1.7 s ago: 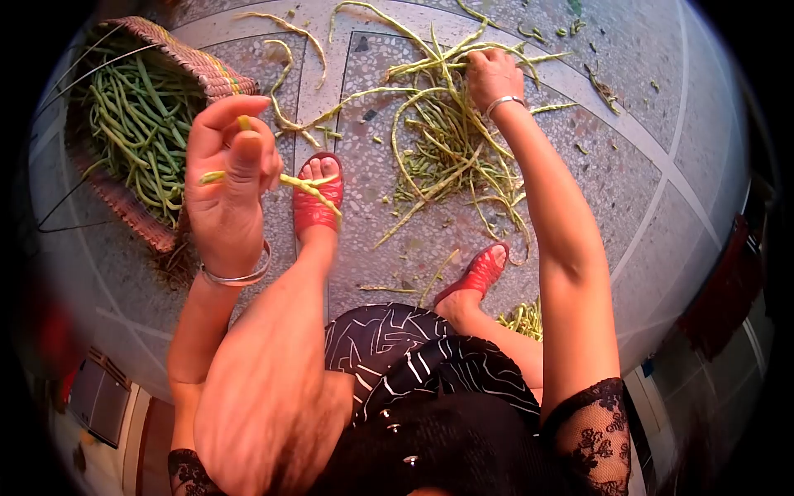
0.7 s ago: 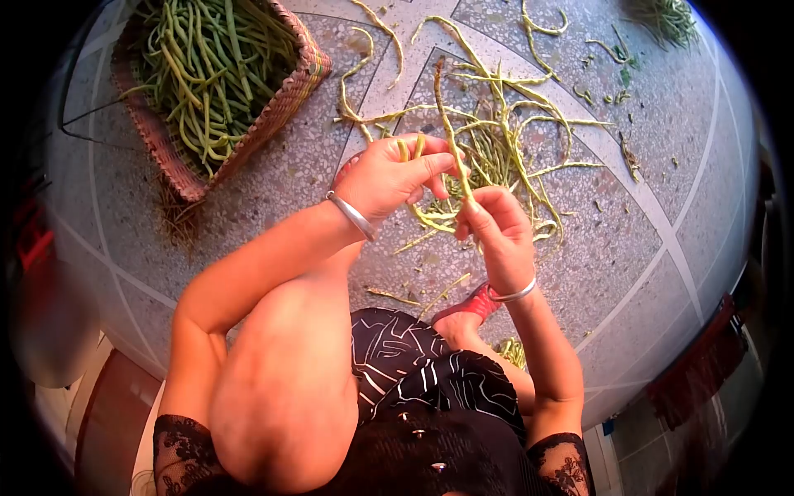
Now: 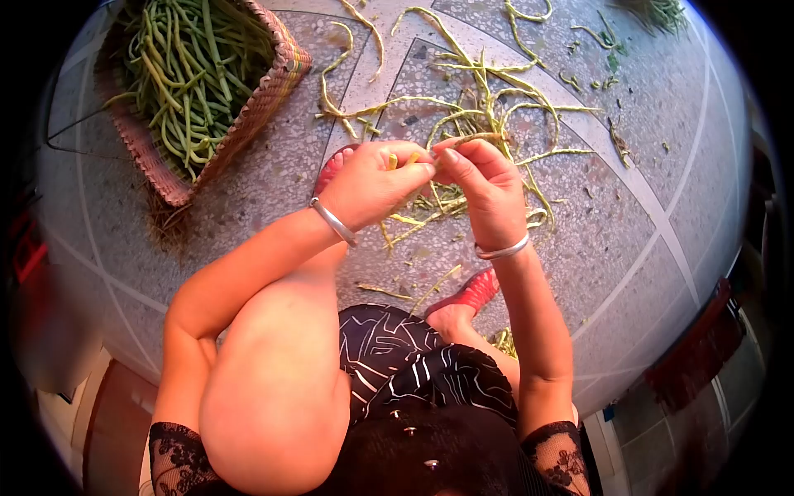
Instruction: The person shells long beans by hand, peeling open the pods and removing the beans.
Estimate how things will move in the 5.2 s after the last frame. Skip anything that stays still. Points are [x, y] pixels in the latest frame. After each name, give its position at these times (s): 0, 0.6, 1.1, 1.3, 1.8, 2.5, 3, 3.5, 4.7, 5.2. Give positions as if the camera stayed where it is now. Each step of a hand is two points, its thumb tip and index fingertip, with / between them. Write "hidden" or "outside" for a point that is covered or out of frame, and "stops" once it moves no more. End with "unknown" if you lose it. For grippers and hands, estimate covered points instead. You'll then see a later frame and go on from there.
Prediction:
bunch of long bean pods: [390, 217] [385, 195] [370, 165] [366, 164] [368, 170] [358, 154] [399, 195] [371, 145] [378, 229] [374, 227]
pale green long bean: [437, 151] [394, 185] [385, 130] [382, 130] [384, 136] [440, 187] [415, 168] [354, 191] hidden hidden
pale green long bean: hidden hidden hidden hidden hidden hidden hidden [509, 147] [436, 155] [432, 150]
left hand: [431, 169]/[436, 178] [384, 124]/[395, 131] [323, 96]/[343, 95] [319, 95]/[339, 93] [313, 91]/[338, 90] [425, 192]/[440, 180] [416, 155]/[420, 155] [333, 86]/[350, 100] [425, 170]/[427, 177] [419, 170]/[425, 177]
right hand: [452, 154]/[444, 147] [463, 167]/[463, 152] [531, 165]/[530, 160] [520, 166]/[528, 152] [448, 183]/[443, 160] [462, 194]/[460, 189] [445, 187]/[440, 180] [525, 150]/[523, 149] [427, 208]/[422, 204] [456, 181]/[439, 179]

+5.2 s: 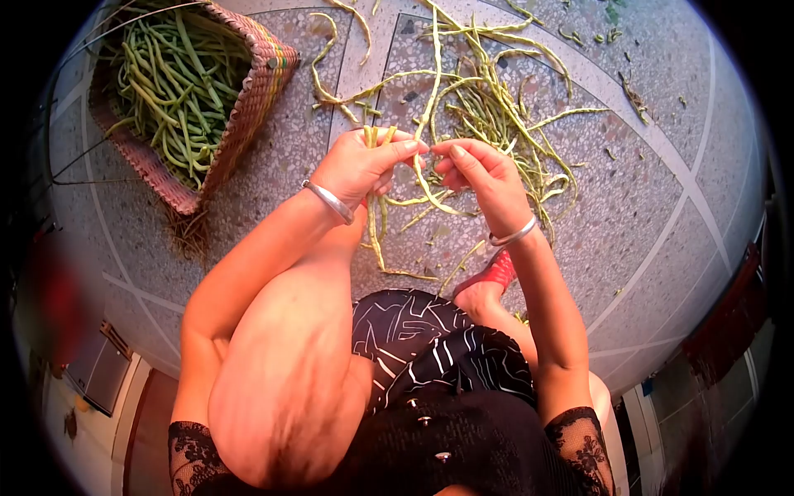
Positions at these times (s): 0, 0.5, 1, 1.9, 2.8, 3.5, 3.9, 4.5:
bunch of long bean pods: [375, 208] [372, 218] [372, 217] [374, 217] [387, 190] [409, 162] [391, 141] [360, 117]
pale green long bean: [424, 122] [447, 124] [454, 131] [463, 130] [475, 133] [436, 156] [488, 141] [517, 149]
left hand: [413, 144]/[422, 150] [427, 165]/[432, 172] [424, 171]/[431, 177] [427, 161]/[429, 177] [424, 125]/[432, 126] [429, 160]/[425, 163] [418, 141]/[412, 145] [386, 114]/[388, 109]
right hand: [454, 150]/[437, 151] [443, 127]/[433, 127] [470, 119]/[454, 123] [499, 104]/[485, 104] [468, 149]/[453, 149] [461, 170]/[454, 157] [535, 129]/[523, 119] [586, 131]/[572, 120]

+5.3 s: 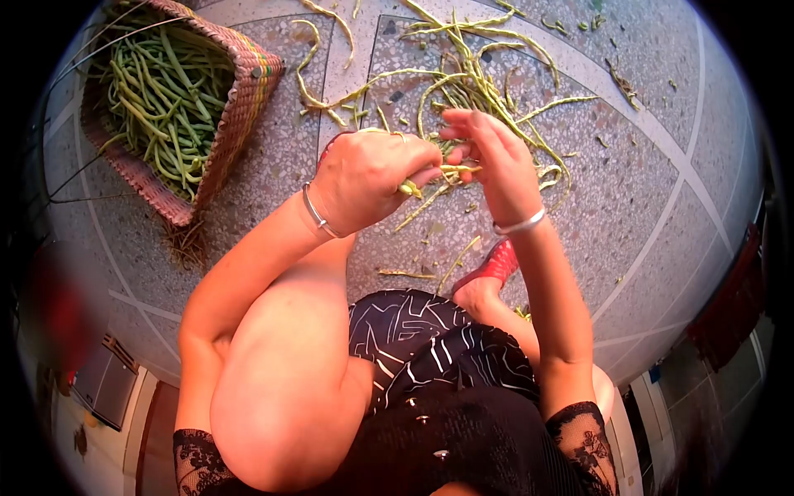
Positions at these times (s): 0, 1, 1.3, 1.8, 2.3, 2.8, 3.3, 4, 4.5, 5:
bunch of long bean pods: [416, 186] [312, 155] [342, 173] [393, 148] [428, 183] [520, 349] outside outside [492, 493] [534, 481]
pale green long bean: hidden [501, 107] [500, 112] [449, 122] [460, 162] [556, 370] outside outside outside [584, 485]
left hand: [431, 173]/[432, 163] [276, 72]/[292, 77] [330, 94]/[343, 104] [425, 139]/[428, 125] [439, 167]/[447, 152] [537, 367]/[541, 360] outside unknown
right hand: [467, 123]/[449, 125] [504, 130]/[511, 118] [505, 125]/[509, 120] [482, 146]/[466, 150] [472, 173]/[463, 172] [569, 386]/[576, 374] outside [581, 458]/[595, 439] [573, 484]/[562, 469] [587, 481]/[592, 471]

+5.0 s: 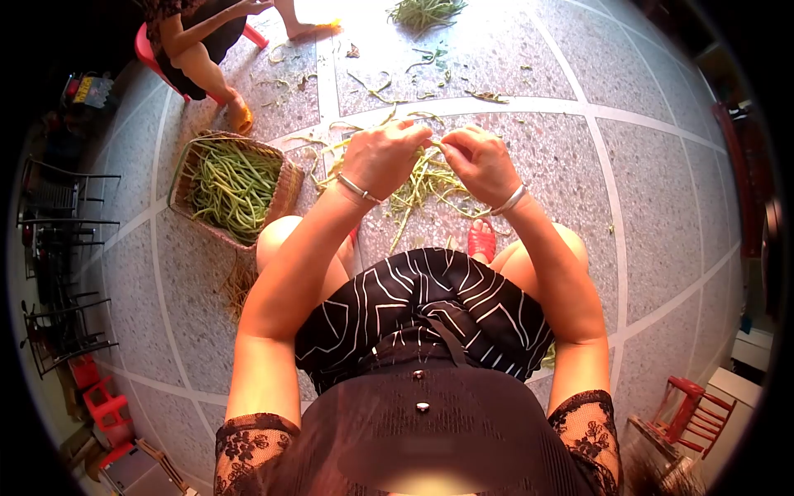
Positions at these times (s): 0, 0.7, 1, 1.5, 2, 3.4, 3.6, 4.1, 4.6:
bunch of long bean pods: [416, 174] [417, 121] [387, 158] [398, 159] [435, 155] [568, 301] [556, 291] hidden hidden
pale green long bean: [433, 143] [444, 121] [403, 119] [415, 135] [449, 172] hidden hidden hidden hidden
curved pale long bean: hidden hidden hidden hidden hidden hidden [478, 210] [478, 210] [466, 188]
left hand: [423, 145]/[428, 136] [434, 121]/[432, 123] [360, 76]/[362, 84] [394, 82]/[403, 85] [427, 86]/[433, 86] [384, 148]/[387, 145] [392, 175]/[395, 170] [406, 229]/[410, 209] [385, 215]/[388, 193]
right hand: [449, 149]/[448, 147] [453, 128]/[446, 123] [456, 135]/[454, 134] [428, 130]/[419, 121] [422, 136]/[417, 147] [574, 314]/[575, 305] [565, 292]/[566, 286] [489, 219]/[487, 217] [468, 178]/[472, 183]

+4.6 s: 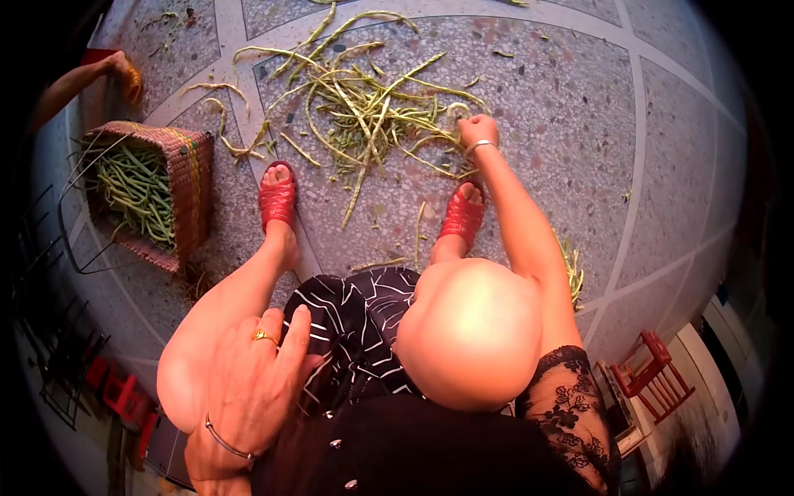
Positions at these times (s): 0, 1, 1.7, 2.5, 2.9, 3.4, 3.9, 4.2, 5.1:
curved pale long bean: [454, 129] [295, 477] [263, 435] [241, 383] [293, 411] [273, 457] [275, 470] [284, 469] [292, 444]
left hand: [304, 366]/[300, 319] outside [212, 460]/[250, 436] [195, 406]/[186, 367] [291, 439]/[280, 436] [276, 465]/[248, 460] [268, 483]/outside [284, 493]/outside [291, 470]/[281, 454]
right hand: [459, 119]/[464, 125] [310, 480]/[289, 444] [297, 473]/[281, 439] [321, 435]/[314, 401] [316, 438]/[307, 423] [318, 487]/[301, 488] [309, 482]/[295, 482] [311, 476]/[295, 467] [308, 485]/[295, 459]

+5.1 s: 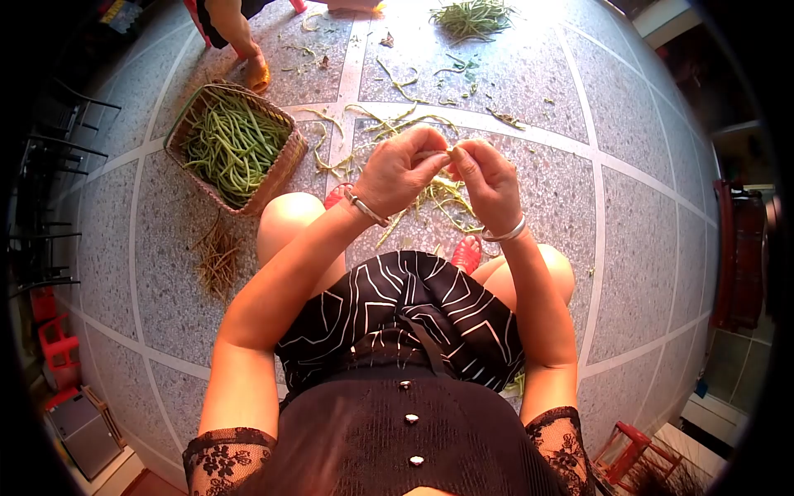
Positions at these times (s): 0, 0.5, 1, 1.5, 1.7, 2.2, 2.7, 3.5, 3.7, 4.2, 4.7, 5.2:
curved pale long bean: [449, 153] [449, 153] [430, 156] [441, 155] [440, 162] [442, 159] [424, 150] [405, 135] [433, 153] [440, 130] [445, 160] [405, 155]
left hand: [446, 159]/[443, 153] [450, 160]/[446, 156] [399, 122]/[406, 120] [437, 160]/[436, 150] [435, 164]/[430, 159] [432, 162]/[431, 161] [419, 122]/[418, 119] [399, 112]/[388, 107] [416, 128]/[409, 119] [423, 137]/[418, 123] [443, 168]/[434, 165] [406, 114]/[412, 114]
right hand: [459, 154]/[451, 154] [459, 151]/[449, 156] [469, 146]/[458, 156] [454, 155]/[448, 149] [451, 164]/[445, 153] [452, 163]/[452, 164] [454, 147]/[443, 153] [476, 146]/[467, 133] [466, 152]/[454, 150] [475, 161]/[471, 154] [461, 163]/[457, 159] [459, 155]/[455, 152]

